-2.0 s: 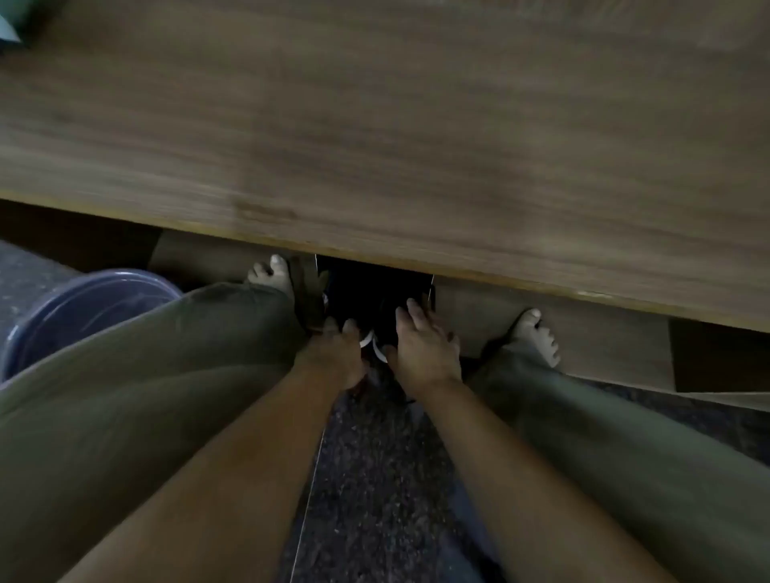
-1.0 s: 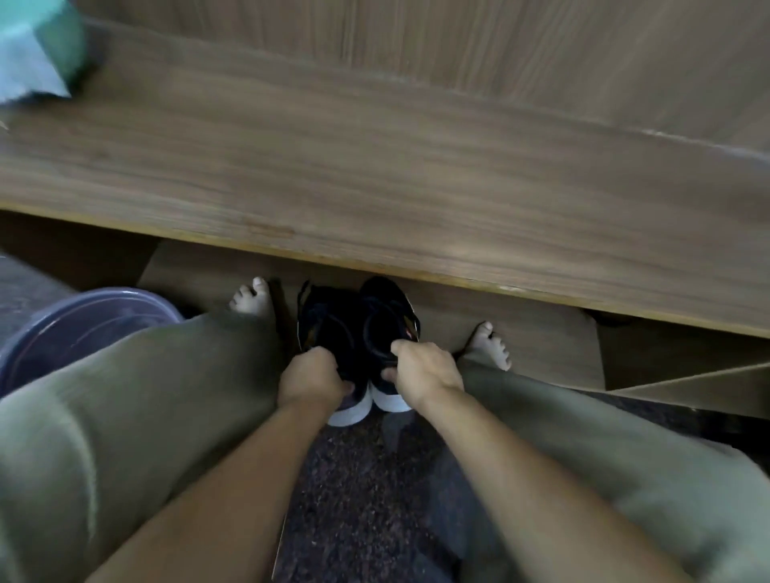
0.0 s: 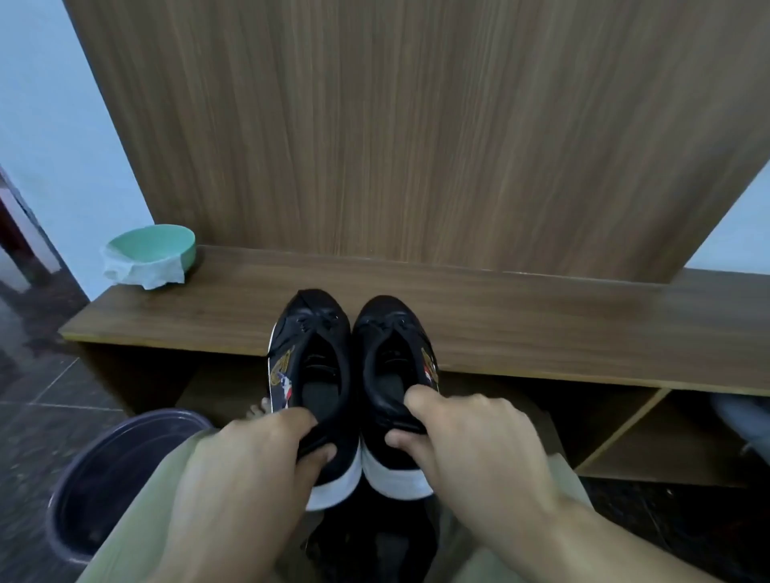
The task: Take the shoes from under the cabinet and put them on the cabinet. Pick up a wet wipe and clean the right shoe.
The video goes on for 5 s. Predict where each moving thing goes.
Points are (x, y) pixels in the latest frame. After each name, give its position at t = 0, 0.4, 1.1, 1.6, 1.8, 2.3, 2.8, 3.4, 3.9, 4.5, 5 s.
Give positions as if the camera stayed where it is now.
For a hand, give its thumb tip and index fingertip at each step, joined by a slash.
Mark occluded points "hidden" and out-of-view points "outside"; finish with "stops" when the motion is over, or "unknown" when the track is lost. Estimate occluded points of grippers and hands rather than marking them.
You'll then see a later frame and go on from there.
black sneaker with white sole (left shoe): (313, 394) (338, 310) (340, 297) (331, 315) stops
black sneaker with white sole (right shoe): (395, 391) (392, 317) (391, 302) (360, 244) stops
white wet wipe: (147, 270) (147, 270) (147, 270) (147, 270) (147, 270) (150, 285) (150, 258) (161, 240) (172, 244) (181, 242) (180, 207)
left hand: (344, 430)/(318, 425) (344, 344)/(334, 340) (354, 318)/(343, 305) (282, 278)/(279, 287) unknown
right hand: (381, 461)/(435, 425) (387, 383)/(397, 358) (378, 332)/(390, 310) (339, 296)/(349, 280) (228, 252)/(232, 240) (176, 264)/(170, 258) (168, 217)/(166, 220) (182, 200)/(165, 195) (210, 214)/(193, 218) (197, 223)/(178, 216) (188, 186)/(177, 179)

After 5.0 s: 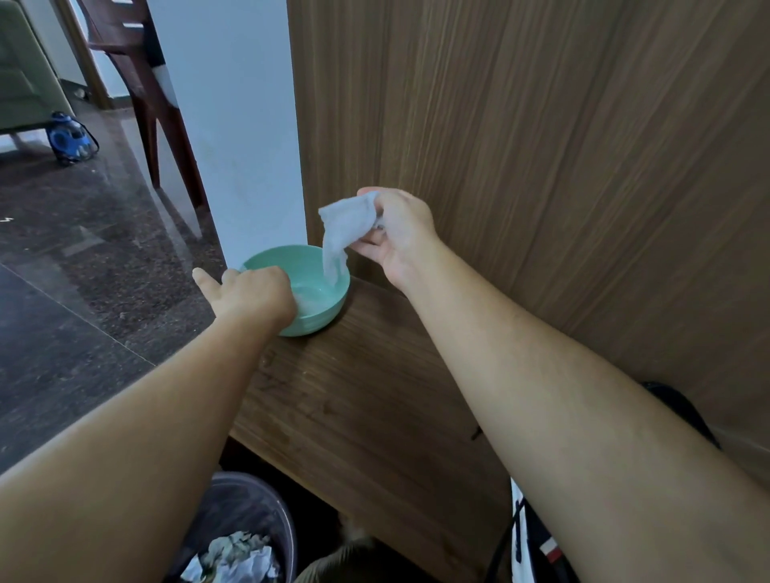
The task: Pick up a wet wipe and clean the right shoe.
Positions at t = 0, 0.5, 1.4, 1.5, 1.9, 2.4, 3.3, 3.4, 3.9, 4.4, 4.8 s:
black sneaker with white sole (right shoe): (680, 411) (680, 411) (680, 411) (680, 411) (680, 411) (680, 411) (680, 411) (680, 411) (680, 411) outside outside
white wet wipe: (344, 228) (341, 241) outside outside outside outside outside outside outside outside hidden
left hand: (273, 297)/(276, 301) (322, 240)/(326, 242) outside outside outside (747, 535)/outside outside outside outside outside outside
right hand: (369, 211)/(357, 200) (350, 210)/(341, 200) outside outside outside outside outside outside outside outside unknown

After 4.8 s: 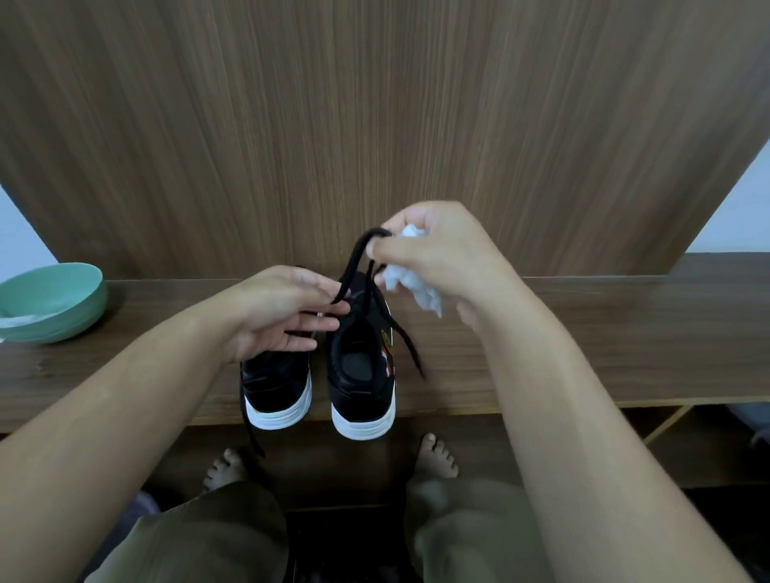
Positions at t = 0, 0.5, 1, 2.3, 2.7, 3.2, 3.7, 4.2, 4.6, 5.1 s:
black sneaker with white sole (right shoe): (360, 355) (356, 356) (362, 354) (365, 344) (364, 341) (361, 318) (360, 321) (359, 326) (355, 329) (353, 328)
white wet wipe: (411, 276) (382, 227) (409, 312) (433, 357) (422, 344) (347, 344) (365, 365) (379, 353) (385, 322) (376, 336)
left hand: (336, 295)/(351, 293) (360, 286)/(350, 283) (352, 323)/(351, 327) (376, 351)/(366, 368) (391, 389)/(370, 380) (344, 358)/(354, 359) (345, 360)/(341, 356) (330, 365)/(320, 370) (323, 364)/(316, 369) (319, 362)/(314, 364)
right hand: (372, 246)/(378, 249) (347, 195)/(353, 192) (391, 268)/(391, 271) (418, 309)/(416, 324) (426, 317)/(424, 319) (352, 351)/(338, 332) (372, 370)/(360, 349) (383, 363)/(372, 337) (381, 327)/(373, 310) (378, 342)/(370, 327)

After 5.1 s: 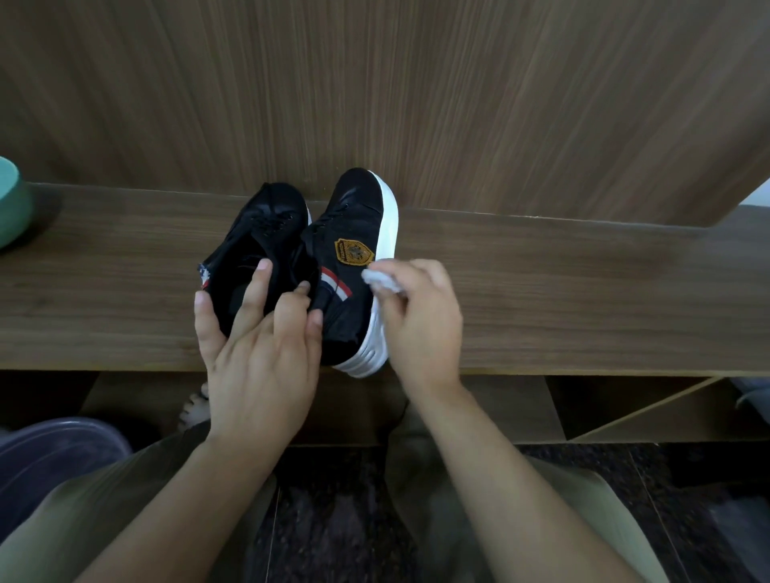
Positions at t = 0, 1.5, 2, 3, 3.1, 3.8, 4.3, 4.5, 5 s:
white wet wipe: (381, 280) (356, 279) (361, 199) (380, 217) (389, 289) (348, 339) (371, 325) (344, 327) (416, 294)
left hand: (306, 310)/(300, 311) (309, 314)/(306, 329) (307, 307)/(304, 322) (310, 307)/(307, 318) (312, 309)/(309, 307) (312, 311)/(306, 320) (314, 307)/(309, 321) (312, 307)/(306, 312) (335, 308)/(329, 307)
right hand: (383, 288)/(374, 268) (361, 280)/(333, 272) (376, 199)/(358, 191) (387, 232)/(375, 214) (389, 296)/(374, 273) (364, 343)/(344, 329) (380, 338)/(362, 324) (354, 337)/(338, 334) (421, 288)/(414, 273)

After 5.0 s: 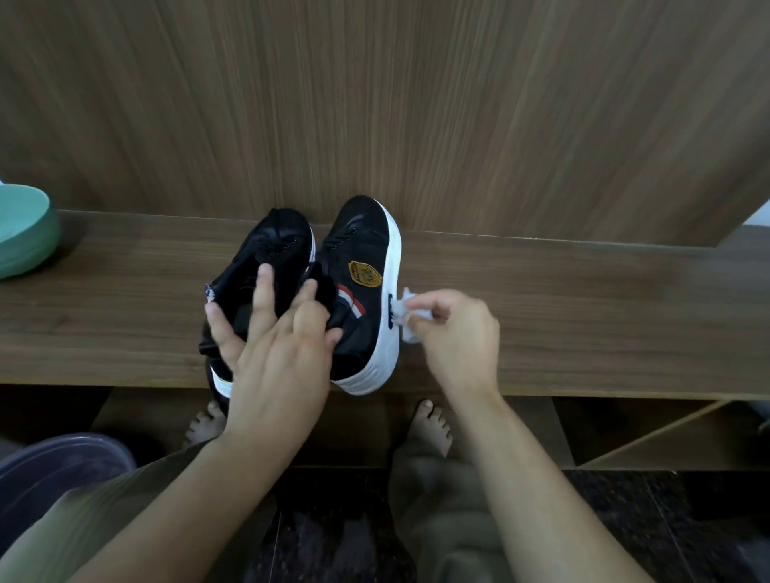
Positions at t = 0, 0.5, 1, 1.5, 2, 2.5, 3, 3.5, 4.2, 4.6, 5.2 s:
black sneaker with white sole (right shoe): (359, 292) (409, 293) (399, 288) (396, 308) (391, 305) (380, 308) (367, 322) (372, 324) (375, 320) (374, 330) (378, 331)
white wet wipe: (409, 315) (471, 294) (437, 292) (422, 287) (452, 329) (466, 303) (445, 333) (426, 393) (484, 412) (436, 429) (441, 392)
left hand: (330, 328)/(325, 326) (353, 270)/(365, 283) (361, 278)/(359, 254) (361, 282)/(357, 276) (362, 278)/(362, 268) (378, 381)/(363, 307) (407, 409)/(365, 316) (398, 404)/(363, 319) (397, 403)/(362, 318) (383, 385)/(351, 312) (399, 465)/(367, 328)
right hand: (414, 308)/(407, 294) (463, 289)/(468, 278) (437, 289)/(435, 277) (428, 296)/(419, 281) (448, 352)/(434, 346) (488, 307)/(468, 293) (458, 333)/(453, 318) (429, 405)/(423, 403) (479, 404)/(477, 389) (428, 407)/(430, 396) (427, 390)/(429, 373)

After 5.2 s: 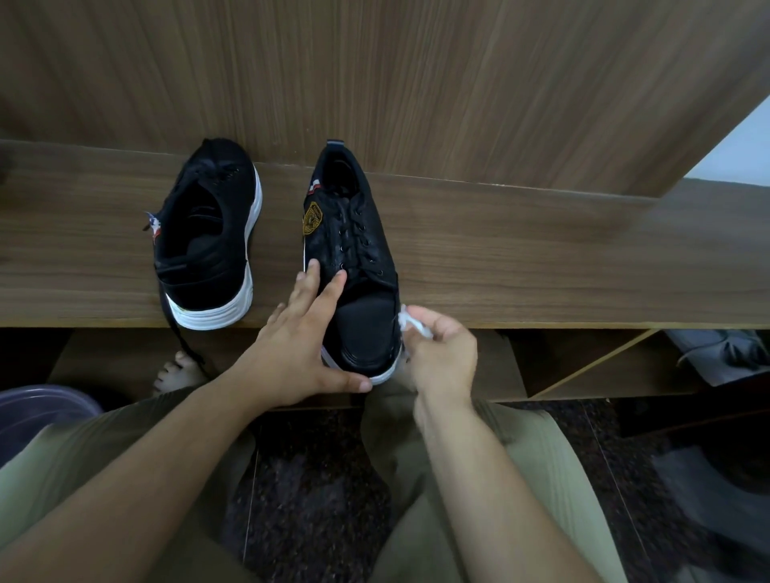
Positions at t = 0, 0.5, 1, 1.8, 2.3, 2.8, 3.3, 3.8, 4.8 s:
black sneaker with white sole (right shoe): (353, 264) (350, 265) (363, 253) (360, 233) (356, 235) (348, 219) (339, 206) (337, 213) (371, 230)
white wet wipe: (413, 323) (411, 319) (389, 300) (375, 248) (418, 230) (409, 212) (333, 244) (403, 220) (427, 284)
left hand: (374, 387)/(342, 263) (362, 373)/(338, 250) (366, 367)/(355, 251) (356, 306)/(330, 258) (350, 276)/(322, 240) (340, 259)/(311, 228) (333, 259)/(326, 191) (346, 312)/(330, 200) (407, 252)/(404, 231)
right hand: (400, 322)/(402, 306) (403, 311)/(405, 292) (386, 295)/(386, 276) (378, 253)/(364, 238) (414, 224)/(413, 211) (402, 209)/(398, 195) (332, 241)/(321, 229) (403, 214)/(403, 197) (420, 276)/(429, 271)

